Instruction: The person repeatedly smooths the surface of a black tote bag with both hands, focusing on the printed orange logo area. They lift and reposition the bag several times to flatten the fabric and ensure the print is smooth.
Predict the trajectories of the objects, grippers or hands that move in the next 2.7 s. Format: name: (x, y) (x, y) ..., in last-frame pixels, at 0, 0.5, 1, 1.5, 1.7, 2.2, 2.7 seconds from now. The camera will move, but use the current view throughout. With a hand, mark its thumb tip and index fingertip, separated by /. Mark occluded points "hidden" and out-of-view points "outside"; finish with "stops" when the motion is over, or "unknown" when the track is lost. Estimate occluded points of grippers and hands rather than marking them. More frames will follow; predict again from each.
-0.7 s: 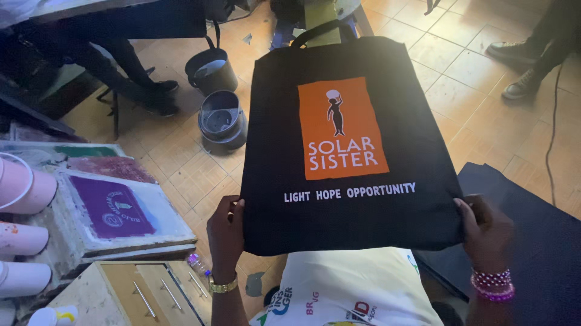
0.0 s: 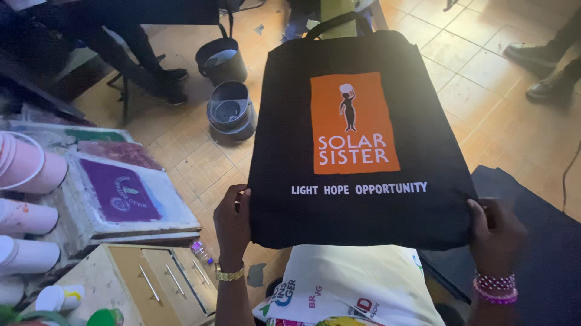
black tote bag with orange logo: (355, 141) (352, 139) (351, 140) (350, 140) (348, 141) (345, 142) (330, 141)
left hand: (247, 191)/(250, 191) (270, 178)/(269, 188) (256, 167)/(259, 165) (253, 165)/(257, 164) (252, 165)/(256, 163) (258, 200)/(256, 214) (234, 198)/(234, 210)
right hand: (474, 202)/(473, 208) (431, 172)/(417, 182) (445, 166)/(447, 174) (454, 161)/(455, 171) (453, 163)/(452, 172) (438, 218)/(434, 213) (435, 215)/(442, 224)

